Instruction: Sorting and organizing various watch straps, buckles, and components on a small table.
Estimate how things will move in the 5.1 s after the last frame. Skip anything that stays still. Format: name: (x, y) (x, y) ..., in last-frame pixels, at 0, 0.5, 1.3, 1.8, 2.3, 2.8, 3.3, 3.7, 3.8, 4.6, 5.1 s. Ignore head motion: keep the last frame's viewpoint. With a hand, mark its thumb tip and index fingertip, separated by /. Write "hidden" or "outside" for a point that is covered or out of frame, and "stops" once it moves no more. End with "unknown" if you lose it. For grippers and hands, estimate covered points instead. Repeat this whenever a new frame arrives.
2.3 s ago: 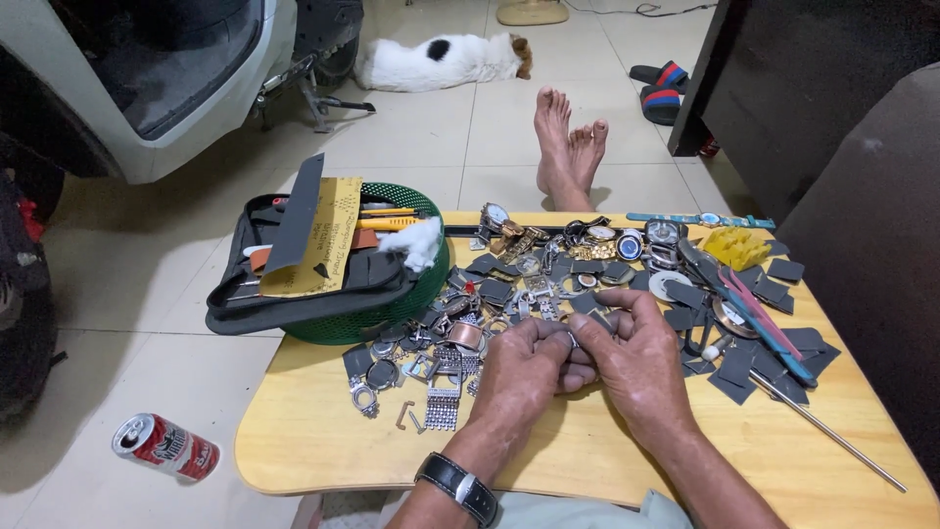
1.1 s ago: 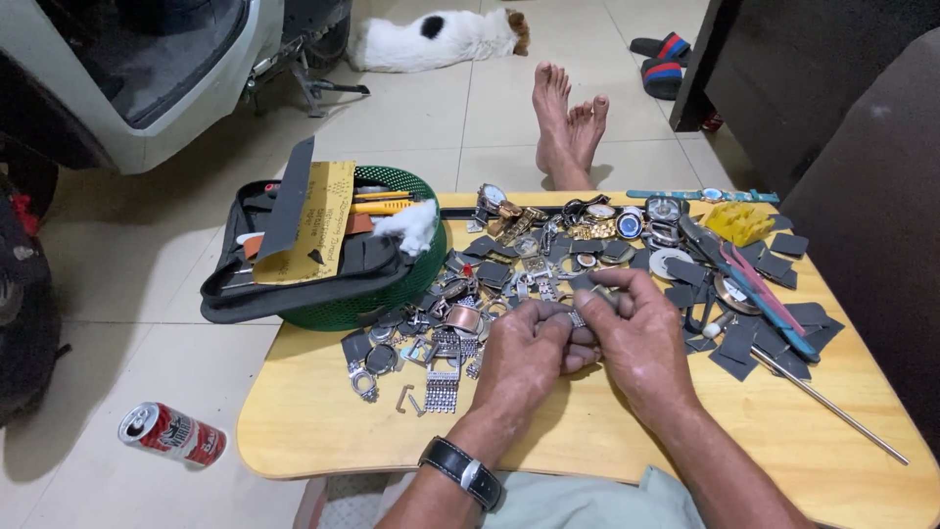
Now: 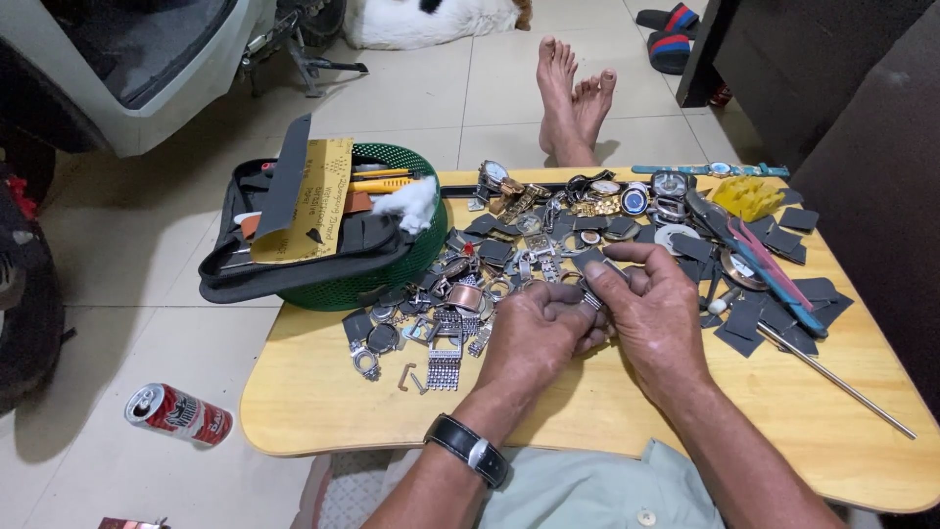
left hand: (590, 313)/(580, 299) (590, 319)/(595, 322) (580, 310)/(592, 301) (583, 306)/(598, 296) (595, 317)/(601, 294) (587, 314)/(594, 294) stops
right hand: (597, 270)/(612, 253) (582, 282)/(609, 253) (585, 276)/(593, 269) (585, 270)/(608, 258) (594, 269)/(610, 251) (582, 277)/(606, 247) (588, 276)/(608, 263) (598, 262)/(620, 245) (590, 268)/(614, 246) (600, 261)/(618, 246) (582, 274)/(604, 250)

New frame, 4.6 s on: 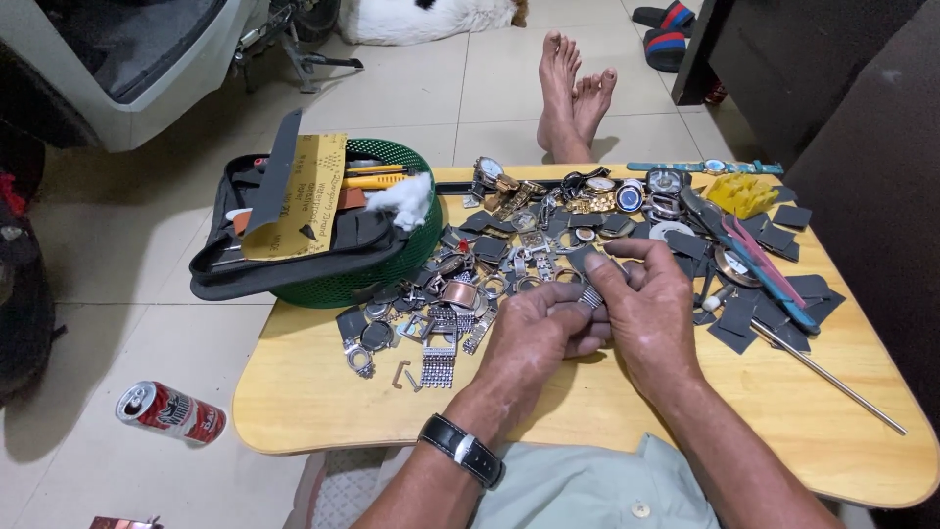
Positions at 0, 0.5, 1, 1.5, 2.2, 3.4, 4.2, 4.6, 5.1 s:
right hand: (595, 259)/(612, 244) (576, 272)/(599, 248) (562, 281)/(590, 249) (581, 264)/(606, 244) (576, 276)/(606, 248) (574, 275)/(595, 248) (576, 263)/(594, 243) (588, 261)/(593, 248) (575, 267)/(591, 248)

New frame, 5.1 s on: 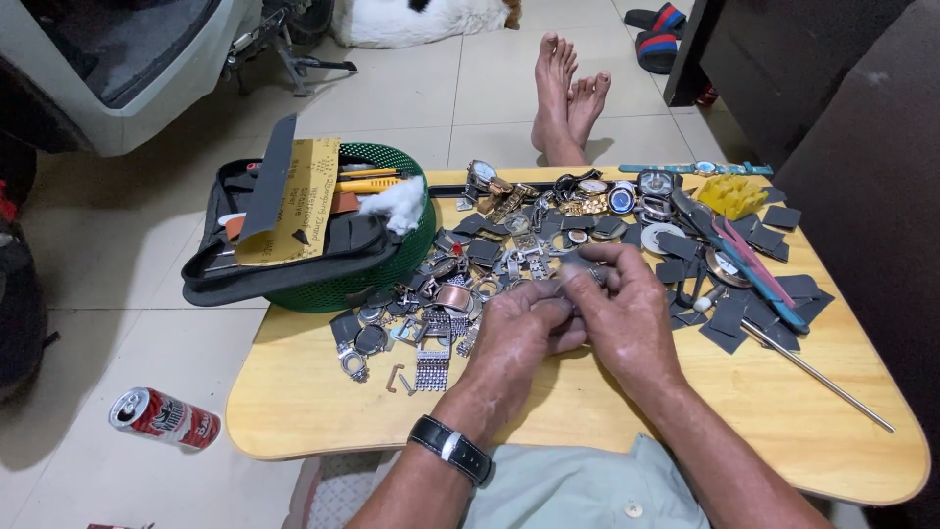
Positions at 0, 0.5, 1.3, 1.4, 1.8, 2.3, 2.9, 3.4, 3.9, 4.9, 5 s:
small folded dark gray sandpaper piece: (573, 263) (575, 261) (575, 261) (575, 263) (578, 261) (581, 262) (578, 263) (592, 273) (575, 264) stops
right hand: (568, 271)/(585, 252) (588, 263)/(601, 249) (587, 263)/(603, 249) (570, 273)/(596, 251) (582, 267)/(599, 252) (573, 273)/(599, 253) (582, 266)/(601, 253) (573, 275)/(596, 251) (575, 268)/(592, 254) (564, 275)/(591, 256) (565, 274)/(594, 254)

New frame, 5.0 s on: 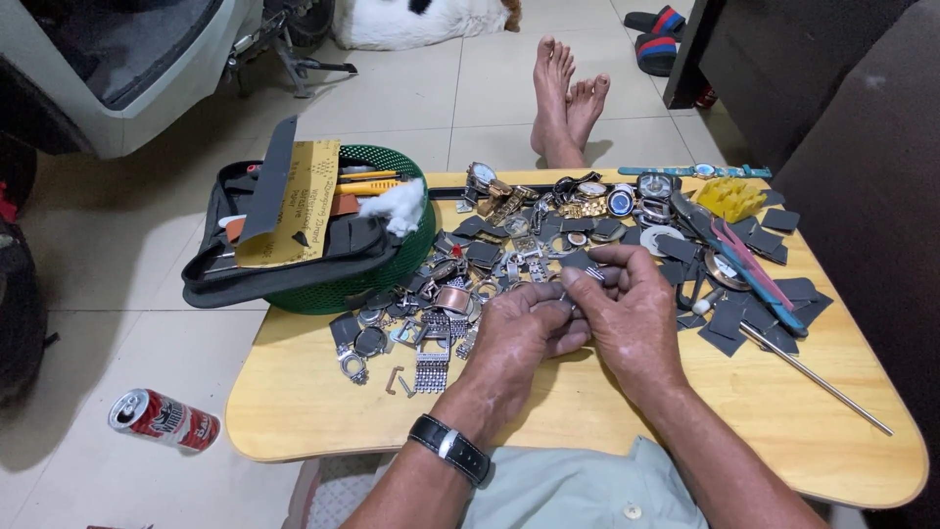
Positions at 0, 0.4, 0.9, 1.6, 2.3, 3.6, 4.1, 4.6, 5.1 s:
right hand: (564, 274)/(593, 254) (575, 270)/(597, 258) (574, 268)/(600, 254) (566, 271)/(569, 261) (580, 266)/(586, 261) (580, 278)/(596, 256) stops

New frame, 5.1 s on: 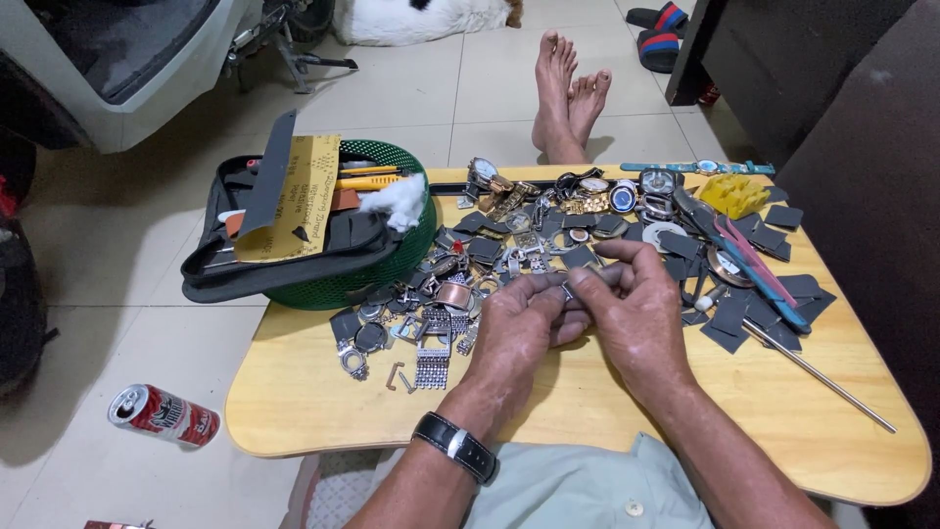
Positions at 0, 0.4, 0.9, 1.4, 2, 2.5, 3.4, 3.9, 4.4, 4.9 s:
right hand: (577, 275)/(602, 248) (579, 274)/(605, 243) (583, 269)/(598, 245) (583, 266)/(601, 248) (578, 272)/(602, 244) (578, 269)/(599, 245) (576, 269)/(600, 245) (594, 264)/(610, 245) (571, 276)/(574, 262) (563, 269)/(578, 267)

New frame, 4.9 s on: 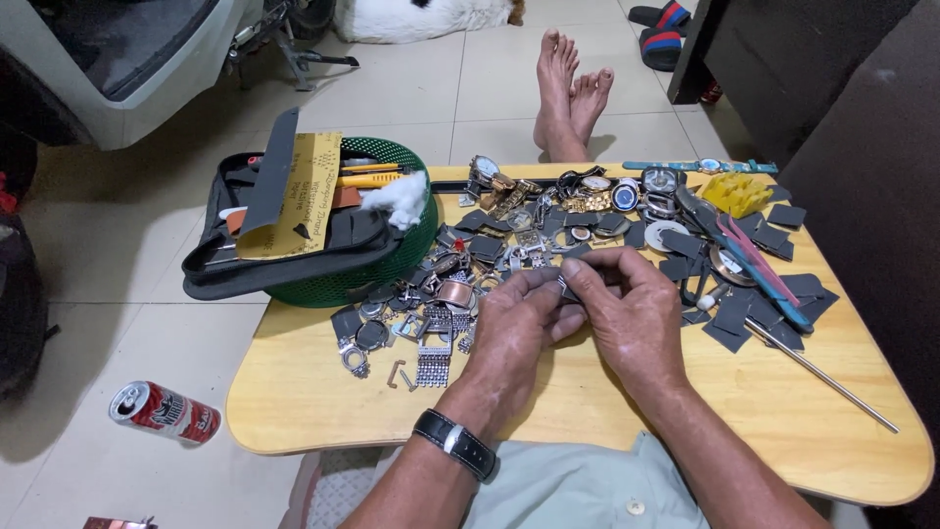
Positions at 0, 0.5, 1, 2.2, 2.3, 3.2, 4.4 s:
silver metal link watch band: (566, 287) (569, 285) (575, 288) (581, 291) (584, 287) (582, 296) (591, 281)
left hand: (555, 291)/(563, 277) (564, 293)/(570, 277) (567, 297)/(566, 275) (565, 304)/(554, 269) stops
right hand: (564, 268)/(579, 266) (575, 268)/(591, 256) (587, 266)/(608, 251) (580, 277)/(597, 248) (580, 280)/(595, 248) (592, 268)/(604, 250) (578, 282)/(598, 253)

